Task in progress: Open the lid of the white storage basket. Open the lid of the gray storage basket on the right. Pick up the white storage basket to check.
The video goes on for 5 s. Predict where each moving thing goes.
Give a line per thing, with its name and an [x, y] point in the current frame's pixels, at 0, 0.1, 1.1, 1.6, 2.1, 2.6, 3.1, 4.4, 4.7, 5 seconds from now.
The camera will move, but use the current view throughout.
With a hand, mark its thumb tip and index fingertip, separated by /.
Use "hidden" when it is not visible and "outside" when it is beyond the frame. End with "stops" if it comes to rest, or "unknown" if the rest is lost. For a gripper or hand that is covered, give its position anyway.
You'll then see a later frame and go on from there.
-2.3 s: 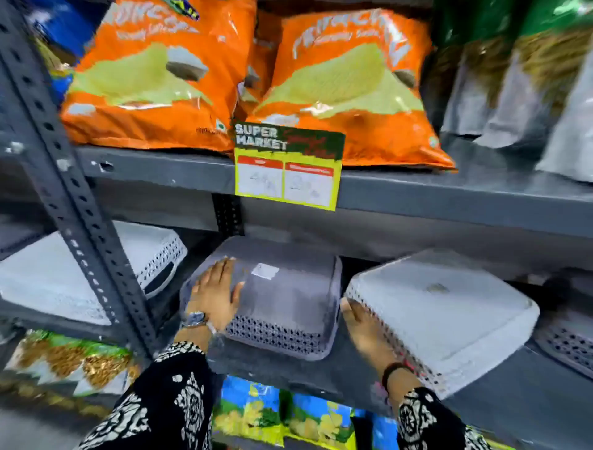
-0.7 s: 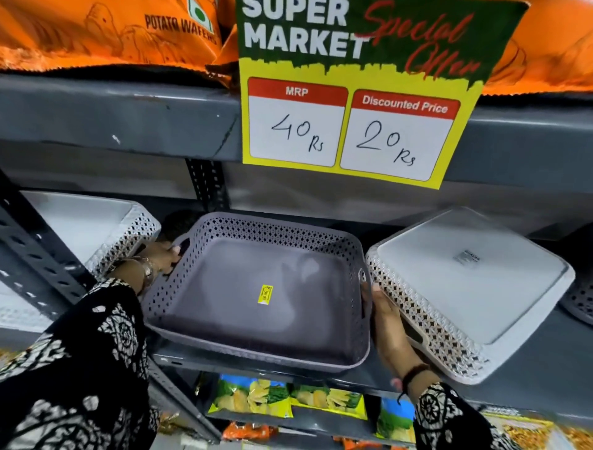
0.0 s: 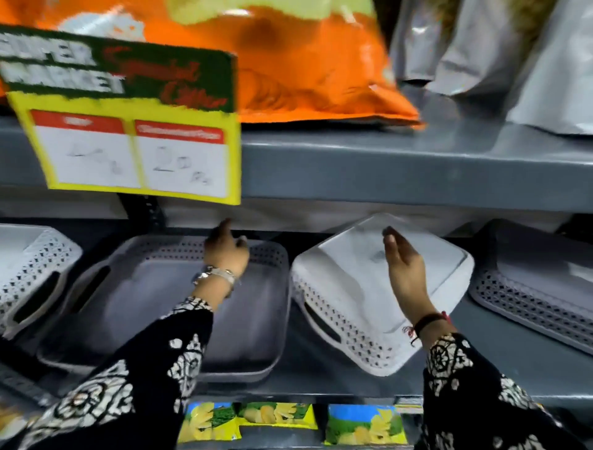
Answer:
white plastic basket: [378, 292] [378, 292] [401, 257] [398, 304] [380, 310] [370, 307] stops
gray plastic basket: [542, 283] [542, 283] [542, 283] [542, 283] [542, 283] [542, 283] outside [551, 317] [550, 315] [557, 308]
left hand: [249, 239]/[234, 222] [302, 245]/[280, 232] [320, 249]/[331, 249] [295, 269]/[312, 266] [315, 264]/[305, 274] [436, 241]/[414, 225] [507, 243]/[478, 240] [504, 295]/[489, 271] [527, 281]/[514, 247] [434, 273]/[421, 250]
right hand: [396, 237]/[392, 230] [436, 235]/[429, 230] [475, 206]/[460, 228] [489, 263]/[483, 267] [482, 282]/[468, 267] outside outside outside outside [566, 265]/[543, 268]

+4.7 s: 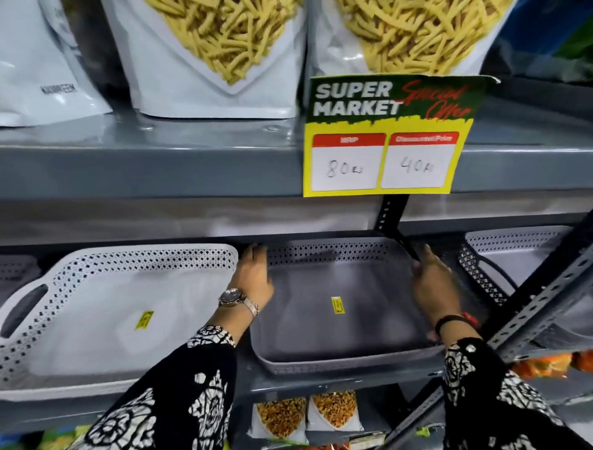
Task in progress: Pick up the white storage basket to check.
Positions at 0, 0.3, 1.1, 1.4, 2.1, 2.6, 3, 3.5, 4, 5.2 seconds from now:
white plastic basket: [130, 317] [130, 317] [147, 317] [144, 317] [148, 297] [144, 302] [136, 316] [134, 318] [130, 319] [121, 321]
gray plastic basket: [343, 302] [359, 295] stops
left hand: [261, 273]/[260, 240] [146, 275]/[148, 251] [7, 312]/[7, 306] [5, 316]/[8, 299] [26, 303]/[35, 267] [23, 306]/[33, 272] [9, 318]/[22, 285] outside/[16, 287] outside/[17, 289] [14, 301]/[3, 267]
right hand: [415, 266]/[423, 251] [271, 254]/[281, 259] [229, 294]/[237, 281] [229, 294]/[238, 273] [234, 277]/[234, 251] [235, 284]/[234, 258] [234, 296]/[234, 268] [234, 300]/[236, 273] [234, 300]/[236, 274] [221, 297]/[233, 272]

